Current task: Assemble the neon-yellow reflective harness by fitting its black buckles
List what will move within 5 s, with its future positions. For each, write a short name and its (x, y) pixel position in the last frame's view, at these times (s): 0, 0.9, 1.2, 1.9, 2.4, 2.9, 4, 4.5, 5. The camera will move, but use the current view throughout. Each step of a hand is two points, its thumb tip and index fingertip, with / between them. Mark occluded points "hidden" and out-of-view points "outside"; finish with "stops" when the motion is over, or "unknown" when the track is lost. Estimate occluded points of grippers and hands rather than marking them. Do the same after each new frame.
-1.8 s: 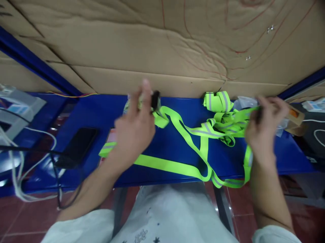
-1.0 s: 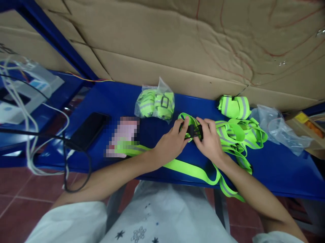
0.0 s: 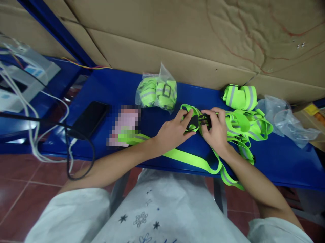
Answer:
neon-yellow reflective harness with black buckles: (199, 132) (197, 136) (201, 134) (209, 137) (202, 139) (196, 139) (197, 145) (194, 144) (196, 147)
left hand: (193, 133)/(191, 111) (190, 133)/(193, 117) (193, 134)/(196, 115) (204, 141)/(206, 117) (192, 120)/(192, 130) (197, 118)/(196, 119) (203, 143)/(203, 129) (203, 138)/(200, 131) (205, 147)/(206, 139)
right hand: (204, 123)/(202, 112) (197, 132)/(191, 116) (197, 133)/(198, 108) (219, 124)/(216, 118) (209, 145)/(198, 119) (198, 122)/(192, 120) (198, 126)/(190, 124) (204, 138)/(194, 126) (200, 130)/(188, 123)

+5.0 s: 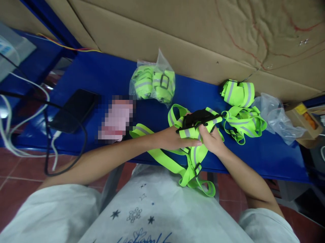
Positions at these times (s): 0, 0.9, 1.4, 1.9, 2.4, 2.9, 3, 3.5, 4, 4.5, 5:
neon-yellow reflective harness with black buckles: (194, 143) (193, 146) (195, 140) (195, 145) (190, 148) (194, 143) (193, 142) (196, 141) (197, 139) (192, 142) (193, 146)
left hand: (203, 142)/(204, 134) (209, 153)/(210, 152) (207, 148)/(209, 150) (208, 153)/(215, 149) (209, 158)/(202, 158) (209, 143)/(211, 138) (208, 137)/(210, 125) (202, 133)/(198, 131) (207, 139)/(208, 125) (205, 138)/(204, 131) (209, 151)/(203, 143)
right hand: (199, 125)/(186, 118) (199, 132)/(196, 120) (211, 121)/(208, 126) (211, 128)/(207, 120) (198, 150)/(198, 125) (204, 126)/(202, 112) (203, 125)/(207, 106) (201, 122)/(200, 107) (206, 117)/(208, 100) (198, 130)/(197, 112) (207, 151)/(200, 115)

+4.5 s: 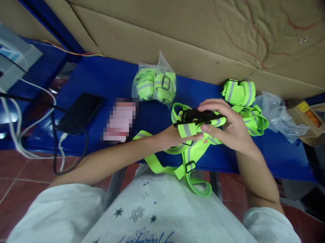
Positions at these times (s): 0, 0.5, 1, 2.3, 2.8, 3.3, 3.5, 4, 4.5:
neon-yellow reflective harness with black buckles: (194, 142) (195, 145) (202, 138) (201, 135) (205, 135) (202, 135) (199, 135) (198, 137) (197, 140)
left hand: (207, 138)/(205, 130) (211, 150)/(206, 142) (206, 156)/(215, 111) (203, 119)/(200, 124) (204, 131)/(203, 105) (203, 117)/(200, 124) (200, 113)/(196, 123) (202, 124)/(203, 117) (206, 137)/(203, 127)
right hand: (200, 129)/(198, 112) (209, 150)/(201, 115) (218, 124)/(221, 109) (205, 116)/(202, 114) (212, 110)/(204, 117) (213, 112)/(202, 116) (208, 112)/(197, 118) (202, 116)/(189, 112) (196, 121)/(187, 112)

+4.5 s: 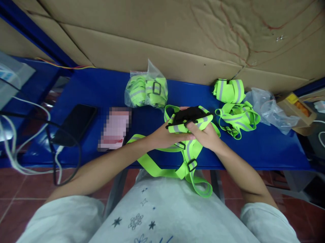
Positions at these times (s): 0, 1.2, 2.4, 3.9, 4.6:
neon-yellow reflective harness with black buckles: (190, 140) (185, 144) (192, 138) (193, 140) (193, 147)
left hand: (198, 137)/(196, 127) (196, 143)/(194, 137) (203, 151)/(208, 144) (203, 140)/(202, 130) (205, 145)/(210, 150)
right hand: (186, 122)/(178, 114) (195, 132)/(197, 125) (205, 109)/(209, 107) (204, 113)/(202, 109) (205, 131)/(206, 121)

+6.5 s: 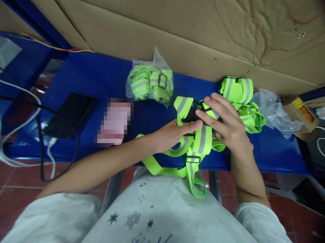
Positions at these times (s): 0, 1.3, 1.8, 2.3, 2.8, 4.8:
neon-yellow reflective harness with black buckles: (198, 137) (203, 133) (203, 131) (199, 133) (193, 130) (197, 137)
left hand: (204, 122)/(207, 125) (208, 156)/(207, 146) (210, 145)/(205, 142) (208, 151)/(210, 140) (194, 104)/(202, 112) (209, 153)/(208, 151)
right hand: (208, 124)/(199, 114) (215, 116)/(226, 96) (221, 121)/(226, 110) (220, 122)/(209, 116) (226, 123)/(220, 104) (213, 111)/(195, 132)

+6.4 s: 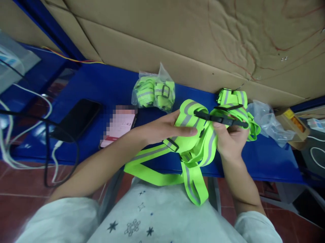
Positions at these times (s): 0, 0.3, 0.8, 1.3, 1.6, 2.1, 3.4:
neon-yellow reflective harness with black buckles: (198, 140) (198, 139) (195, 140) (194, 139) (191, 141) stops
left hand: (201, 137)/(200, 123) (202, 127)/(197, 128) (203, 127)/(193, 125) (204, 130)/(201, 120) (203, 132)/(205, 121) (200, 130)/(196, 125) (191, 120)/(209, 127)
right hand: (214, 122)/(220, 115) (211, 122)/(216, 113) (209, 123)/(206, 111) (205, 120)/(203, 107) (202, 121)/(200, 107) (238, 111)/(199, 106) (204, 129)/(200, 119)

